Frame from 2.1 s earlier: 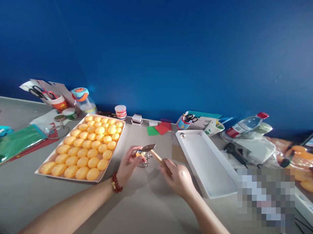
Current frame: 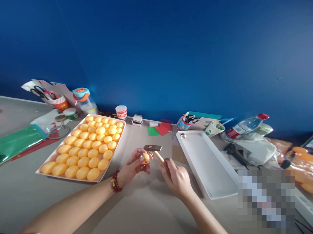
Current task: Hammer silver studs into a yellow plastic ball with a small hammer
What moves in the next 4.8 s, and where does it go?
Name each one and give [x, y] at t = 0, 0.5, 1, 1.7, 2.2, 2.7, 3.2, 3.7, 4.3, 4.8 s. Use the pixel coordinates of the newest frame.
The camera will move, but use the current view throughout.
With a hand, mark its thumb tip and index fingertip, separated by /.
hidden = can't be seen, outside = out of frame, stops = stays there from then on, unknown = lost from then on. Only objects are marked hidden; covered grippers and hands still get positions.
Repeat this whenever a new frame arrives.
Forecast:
small wooden-handled hammer: [161, 159] [169, 163] [168, 153] [173, 161] stops
yellow ball with silver studs: [145, 158] [152, 168] [147, 162] [150, 165] [149, 165] [149, 165] [150, 164] [149, 164] [150, 167] [152, 168]
left hand: [144, 158]/[145, 155] [148, 166]/[152, 162] [145, 160]/[148, 156] [150, 169]/[150, 159] [150, 170]/[150, 160] [150, 171]/[151, 161] [149, 170]/[151, 161] [149, 169]/[153, 159] [153, 174]/[154, 161] [153, 174]/[157, 162]
right hand: [163, 167]/[163, 166] [160, 167]/[159, 162] [171, 159]/[168, 149] [155, 170]/[154, 171] [155, 169]/[155, 171] [154, 170]/[155, 171] [154, 171]/[155, 172] [155, 170]/[155, 170] [156, 170]/[152, 164] [156, 173]/[154, 163]

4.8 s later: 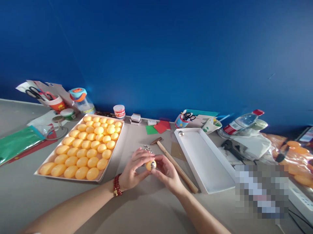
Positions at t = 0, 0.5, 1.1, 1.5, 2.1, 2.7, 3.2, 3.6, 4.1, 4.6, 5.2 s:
small wooden-handled hammer: [171, 159] [171, 159] [171, 159] [171, 159] [171, 159] [171, 159] [171, 159] [171, 159] [171, 159] [170, 157] [162, 155]
yellow ball with silver studs: [151, 165] [152, 166] [152, 164] [152, 166] [151, 167] [151, 165] [153, 167] [153, 167] [147, 163] [142, 151] [139, 149]
left hand: [152, 171]/[156, 160] [151, 171]/[156, 161] [151, 171]/[153, 159] [148, 164]/[152, 161] [149, 166]/[151, 163] [151, 171]/[153, 160] [151, 172]/[156, 164] [150, 172]/[156, 166] [148, 164]/[148, 158] [141, 153]/[142, 146] [138, 149]/[138, 145]
right hand: [154, 170]/[153, 161] [156, 168]/[153, 161] [154, 173]/[153, 159] [151, 171]/[152, 161] [151, 172]/[148, 161] [152, 174]/[153, 157] [151, 171]/[152, 163] [150, 171]/[153, 164] [160, 165]/[152, 162] [169, 157]/[170, 157] [163, 160]/[163, 162]

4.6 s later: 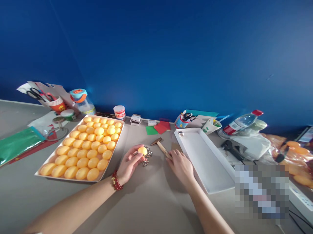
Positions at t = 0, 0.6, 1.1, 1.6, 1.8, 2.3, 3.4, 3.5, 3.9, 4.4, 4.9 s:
small wooden-handled hammer: [170, 157] [162, 156] [162, 156] [161, 157] [160, 157] [162, 156] [159, 157] [160, 157] [161, 156] [159, 157] [161, 156]
left hand: [141, 154]/[143, 146] [138, 149]/[139, 146] stops
right hand: [170, 157]/[170, 158] [163, 160]/[163, 162] [164, 160]/[162, 159] stops

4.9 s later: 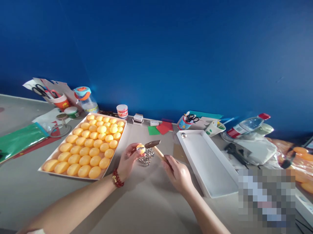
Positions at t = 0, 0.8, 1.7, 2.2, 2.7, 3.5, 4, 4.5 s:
small wooden-handled hammer: [163, 157] [161, 158] [165, 156] [163, 156] [162, 157] [159, 160] [225, 169] [193, 157]
right hand: [164, 162]/[163, 161] [163, 163]/[162, 162] [165, 161]/[164, 160] [165, 161]/[163, 160] [163, 162]/[162, 161] [162, 164]/[160, 162] [228, 171]/[211, 168] [186, 155]/[183, 155]

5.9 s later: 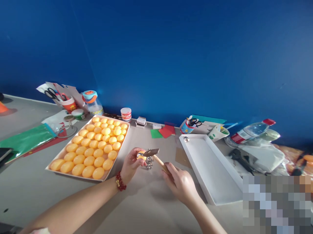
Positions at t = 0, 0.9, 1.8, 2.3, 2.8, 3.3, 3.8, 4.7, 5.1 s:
small wooden-handled hammer: [162, 164] [174, 158] [177, 165] stops
yellow ball with silver studs: [141, 156] [144, 158] [152, 169] [153, 171] stops
left hand: [145, 157]/[144, 152] [147, 161]/[149, 152] [155, 179]/[155, 164] [151, 176]/[155, 164] [149, 175]/[155, 165] [147, 172]/[155, 162] [150, 172]/[154, 163] [153, 178]/[154, 162] [155, 181]/[154, 163]
right hand: [165, 171]/[164, 172] [177, 162]/[176, 159] [156, 174]/[154, 166] [159, 172]/[155, 167] [159, 175]/[153, 168] [159, 175]/[154, 166] [155, 177]/[153, 167] stops

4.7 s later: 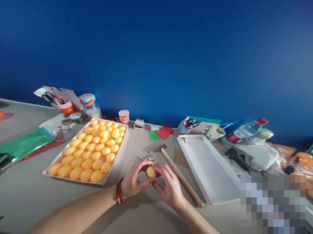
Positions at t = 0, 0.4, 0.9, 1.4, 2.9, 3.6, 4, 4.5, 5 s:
left hand: [151, 180]/[152, 164] [153, 183]/[152, 165] [153, 183]/[153, 168] [153, 184]/[155, 166] [150, 179]/[151, 164] [150, 177]/[152, 163] [149, 176]/[152, 164] stops

